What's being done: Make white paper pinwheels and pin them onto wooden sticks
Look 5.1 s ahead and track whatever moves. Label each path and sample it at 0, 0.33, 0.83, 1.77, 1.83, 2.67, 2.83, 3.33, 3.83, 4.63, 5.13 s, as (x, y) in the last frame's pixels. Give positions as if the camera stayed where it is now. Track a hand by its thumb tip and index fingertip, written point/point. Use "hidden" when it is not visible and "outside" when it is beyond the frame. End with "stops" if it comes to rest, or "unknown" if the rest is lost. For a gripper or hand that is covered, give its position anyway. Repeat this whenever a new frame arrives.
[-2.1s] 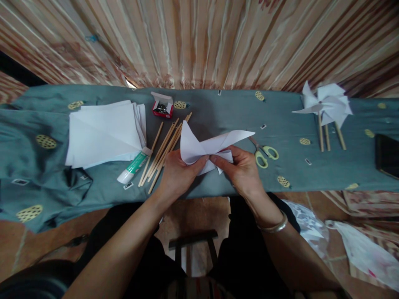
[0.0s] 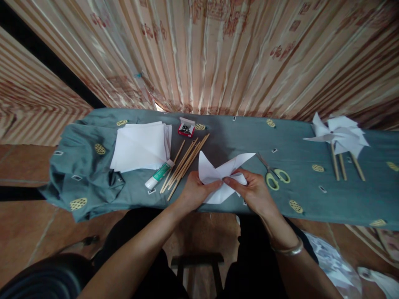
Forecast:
white paper pinwheel: (221, 176) (224, 176) (224, 178) (231, 191) (231, 191) (249, 213) (251, 219) (245, 213) stops
left hand: (224, 181)/(222, 177) (225, 180)/(221, 177) (229, 186)/(225, 180) (188, 154)/(193, 151) (188, 154)/(193, 151) (247, 196)/(241, 193) (249, 200)/(244, 197) (240, 198)/(242, 197) (240, 200)/(241, 200) (243, 198)/(240, 194) (242, 200)/(240, 200)
right hand: (224, 180)/(224, 180) (227, 181)/(227, 182) (228, 181)/(227, 181) (242, 192)/(237, 193) (242, 192)/(237, 193) (266, 212)/(253, 208) (264, 219)/(254, 209) (261, 214)/(255, 203) (259, 212)/(251, 202) (254, 213)/(250, 203) (253, 218)/(251, 203)

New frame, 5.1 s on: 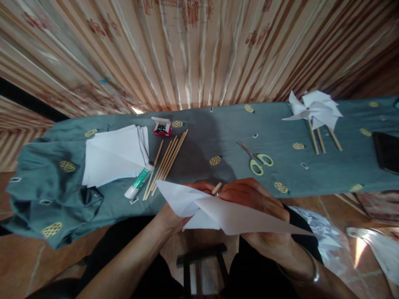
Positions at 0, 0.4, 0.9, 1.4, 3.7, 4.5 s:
white paper pinwheel: (218, 213) (218, 213) (218, 215) (218, 214) (210, 181) (203, 175)
left hand: (216, 197)/(217, 197) (216, 200)/(217, 197) (218, 197)/(218, 200) (218, 197)/(219, 199) (212, 184)/(212, 187) (182, 170)/(199, 182)
right hand: (229, 214)/(221, 200) (230, 211)/(221, 199) (230, 219)/(220, 203) (231, 217)/(220, 200) (214, 183)/(211, 182) (205, 175)/(207, 177)

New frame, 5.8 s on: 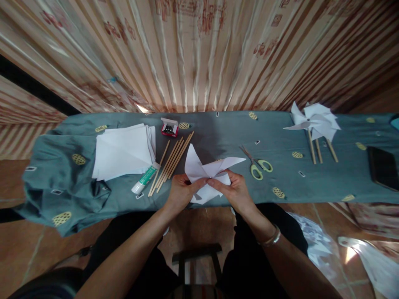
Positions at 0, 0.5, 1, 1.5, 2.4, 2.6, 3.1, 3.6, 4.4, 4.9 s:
white paper pinwheel: (207, 177) (207, 177) (207, 176) (207, 176) (206, 175) (207, 175) (207, 175) (207, 176) (222, 164) (217, 166)
left hand: (208, 179)/(205, 180) (207, 179)/(205, 181) (206, 179)/(205, 182) (208, 180)/(206, 183) (209, 179)/(207, 178) (209, 179)/(207, 179) (210, 180)/(207, 179) (210, 178)/(207, 177) (199, 159)/(197, 151) (218, 171)/(215, 169)
right hand: (208, 181)/(212, 182) (208, 181)/(211, 180) (208, 179)/(211, 181) (208, 181)/(210, 182) (206, 177)/(207, 180) (207, 176)/(209, 181) (208, 176)/(209, 180) (208, 178)/(213, 179) (223, 164)/(225, 162) (218, 167)/(219, 166)

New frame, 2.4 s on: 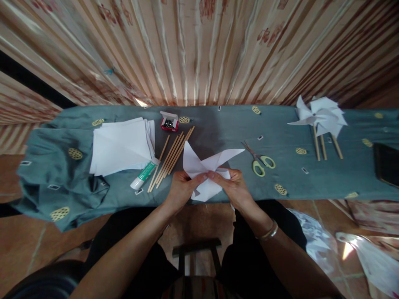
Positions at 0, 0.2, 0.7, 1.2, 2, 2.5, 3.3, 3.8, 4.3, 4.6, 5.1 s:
white paper pinwheel: (207, 171) (207, 171) (208, 171) (208, 172) (224, 160) (219, 162) (212, 157) (208, 154) (212, 158) stops
left hand: (210, 175)/(207, 175) (210, 175)/(207, 175) (211, 176)/(207, 175) (211, 174)/(207, 173) (200, 155)/(198, 146) (220, 167)/(217, 165) (214, 160)/(211, 158) (210, 157)/(207, 154) (215, 164)/(214, 163) (214, 165)/(214, 164) (215, 167)/(217, 164)
right hand: (207, 173)/(208, 176) (208, 173)/(209, 177) (209, 173)/(209, 176) (208, 174)/(213, 175) (224, 160)/(226, 157) (220, 163)/(220, 161) (227, 164)/(223, 160) (228, 167)/(219, 160) (220, 165)/(216, 161) stops

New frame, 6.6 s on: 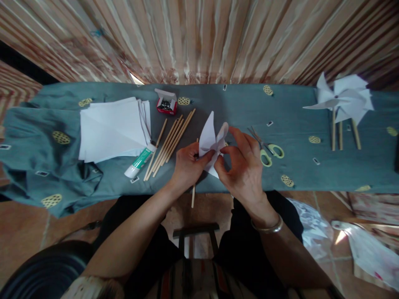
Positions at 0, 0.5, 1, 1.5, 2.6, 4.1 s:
white paper pinwheel: (213, 146) (203, 146) (206, 147) (210, 149) (200, 142) (201, 143)
metal thumbtack: (221, 153) hidden hidden hidden (233, 158) (229, 159)
left hand: (214, 151)/(215, 153) (206, 145)/(203, 145) (209, 146)/(207, 144) (212, 153)/(210, 147) (203, 145)/(198, 136) (204, 146)/(199, 140)
right hand: (222, 156)/(218, 154) (235, 158)/(233, 158) (219, 172)/(216, 167) (220, 158)/(219, 158) (260, 142)/(255, 142) (233, 160)/(228, 160)

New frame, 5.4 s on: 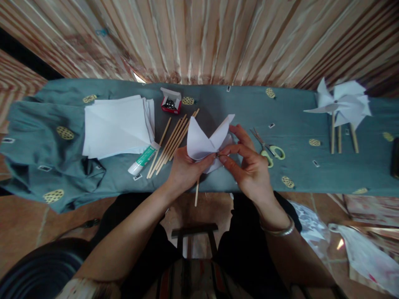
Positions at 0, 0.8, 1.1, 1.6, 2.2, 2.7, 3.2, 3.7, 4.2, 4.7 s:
white paper pinwheel: (210, 148) (211, 150) (210, 151) (209, 152) (212, 154) stops
left hand: (218, 155)/(212, 150) (214, 159)/(211, 151) (215, 163)/(212, 154) (215, 162)/(209, 152) (218, 165)/(211, 153) (215, 163)/(208, 155) (214, 161)/(208, 156) stops
right hand: (221, 157)/(219, 157) (219, 160)/(219, 159) (218, 161)/(219, 161) (217, 161)/(224, 152) (218, 164)/(223, 137) (218, 161)/(224, 138) (216, 159)/(223, 138) (216, 158)/(221, 141) stops

